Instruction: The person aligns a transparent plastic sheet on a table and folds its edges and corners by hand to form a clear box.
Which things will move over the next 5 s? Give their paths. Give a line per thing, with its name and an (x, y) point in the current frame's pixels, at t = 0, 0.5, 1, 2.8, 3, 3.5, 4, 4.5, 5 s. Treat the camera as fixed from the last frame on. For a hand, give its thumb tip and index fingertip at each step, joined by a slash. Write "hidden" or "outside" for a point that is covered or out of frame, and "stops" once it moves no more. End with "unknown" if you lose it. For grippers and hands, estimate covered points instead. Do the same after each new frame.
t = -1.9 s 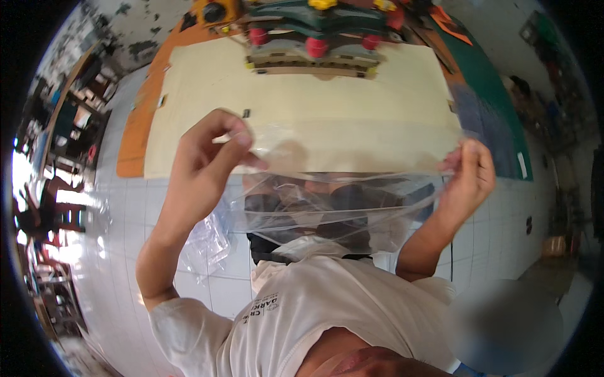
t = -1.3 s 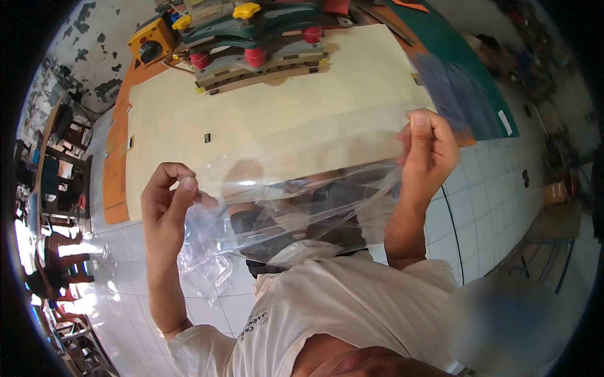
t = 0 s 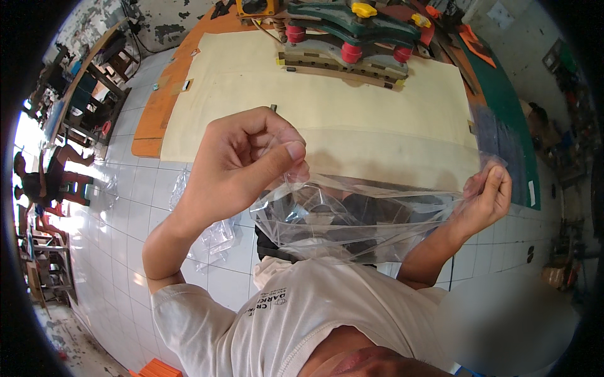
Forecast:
transparent plastic sheet: (363, 203) (364, 202) (362, 198) (350, 139) (346, 155) (331, 162) (336, 148) (337, 143) (336, 142)
left hand: (296, 149)/(296, 149) (321, 154)/(319, 150) (310, 154)/(308, 157) (312, 61)/(302, 68) (310, 78)/(298, 87) (291, 102)/(285, 112) (290, 91)/(294, 93) (294, 89)/(287, 95) (285, 90)/(282, 93)
right hand: (501, 168)/(488, 165) (503, 170)/(493, 169) (501, 169)/(490, 169) (427, 96)/(422, 100) (450, 112)/(444, 113) (415, 122)/(411, 129) (398, 102)/(398, 110) (395, 100)/(395, 103) (396, 101)/(396, 102)

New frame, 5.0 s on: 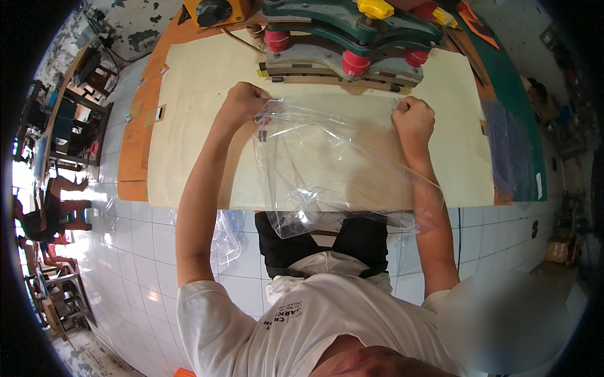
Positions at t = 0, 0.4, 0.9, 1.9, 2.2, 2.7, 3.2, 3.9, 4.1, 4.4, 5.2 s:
transparent plastic sheet: (338, 160) (337, 163) (335, 165) (334, 160) (334, 156) stops
left hand: (272, 104)/(270, 108) (269, 104)/(261, 109) (268, 113)/(265, 108) (258, 101)/(269, 97) (257, 99)/(265, 95) (261, 94)/(243, 87) (247, 96)/(241, 85) (250, 93)/(243, 84) (247, 94)/(241, 85) (246, 93)/(242, 85) (258, 91)/(243, 85)
right hand: (403, 104)/(402, 104) (404, 108)/(404, 109) (402, 109)/(403, 107) (404, 107)/(402, 105) (402, 105)/(401, 104) (403, 105)/(403, 103) (398, 102)/(402, 101) (399, 100)/(401, 100) (398, 100)/(400, 99) (398, 101)/(415, 100) (398, 101)/(416, 100)

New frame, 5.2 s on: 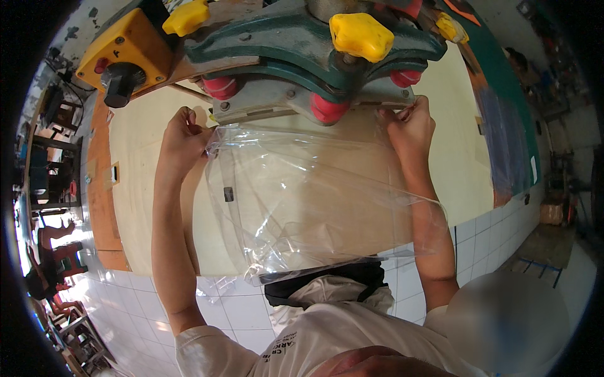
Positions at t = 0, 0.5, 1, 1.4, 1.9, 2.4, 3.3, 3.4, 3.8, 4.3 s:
left hand: (214, 128)/(195, 124) (211, 127)/(195, 127) (211, 141)/(207, 131) (214, 159)/(229, 146) (218, 170)/(239, 147) (218, 170)/(239, 145) (216, 167)/(236, 151) stops

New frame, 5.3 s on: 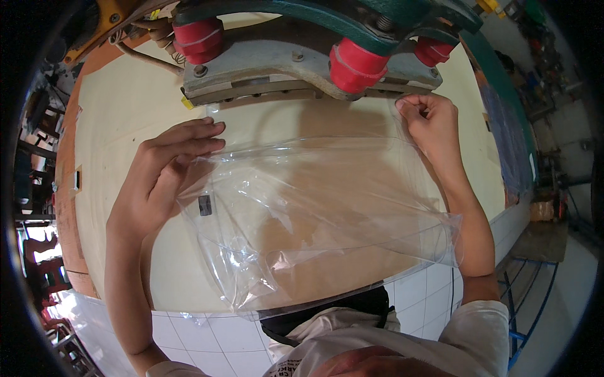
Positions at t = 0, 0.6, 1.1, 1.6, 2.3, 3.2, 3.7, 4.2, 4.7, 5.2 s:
transparent plastic sheet: (311, 207) (311, 207) (307, 206) (308, 205) (312, 204) (320, 194) stops

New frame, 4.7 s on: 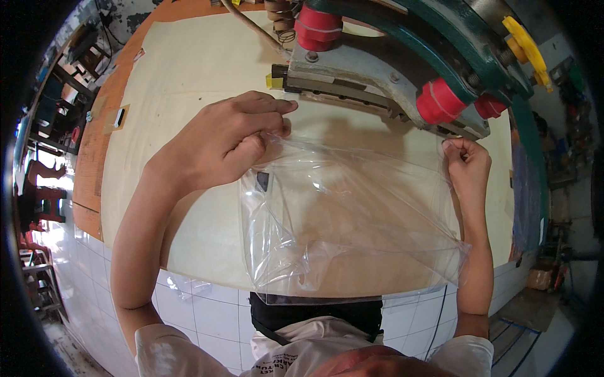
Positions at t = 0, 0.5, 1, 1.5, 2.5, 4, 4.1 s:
left hand: (270, 143)/(271, 132) (264, 144)/(269, 133) (269, 142)/(268, 133) (274, 140)/(268, 132) (256, 126)/(262, 127) (199, 200)/(198, 191) (198, 211)/(198, 201)
right hand: (448, 142)/(448, 145) (449, 144)/(448, 146) (448, 143)/(449, 144) (448, 141)/(450, 144) (462, 143)/(457, 154) (513, 224)/(500, 234) (507, 231)/(494, 242)

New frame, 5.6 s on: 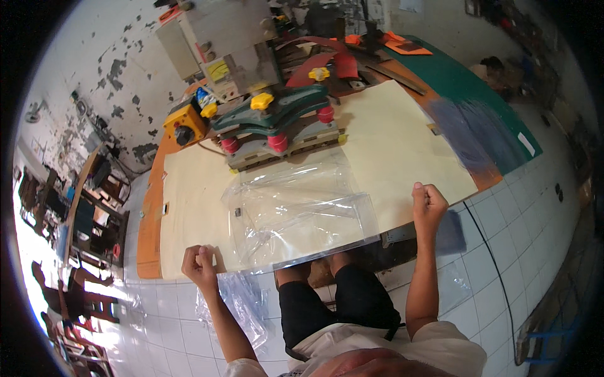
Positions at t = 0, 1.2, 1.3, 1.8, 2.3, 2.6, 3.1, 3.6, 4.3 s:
right hand: (417, 185)/(420, 198) (421, 182)/(420, 196) (421, 182)/(420, 196) (420, 180)/(419, 195) (421, 181)/(420, 196) (419, 180)/(419, 195) (365, 152)/(367, 162) (339, 144)/(345, 149) (339, 146)/(342, 150)

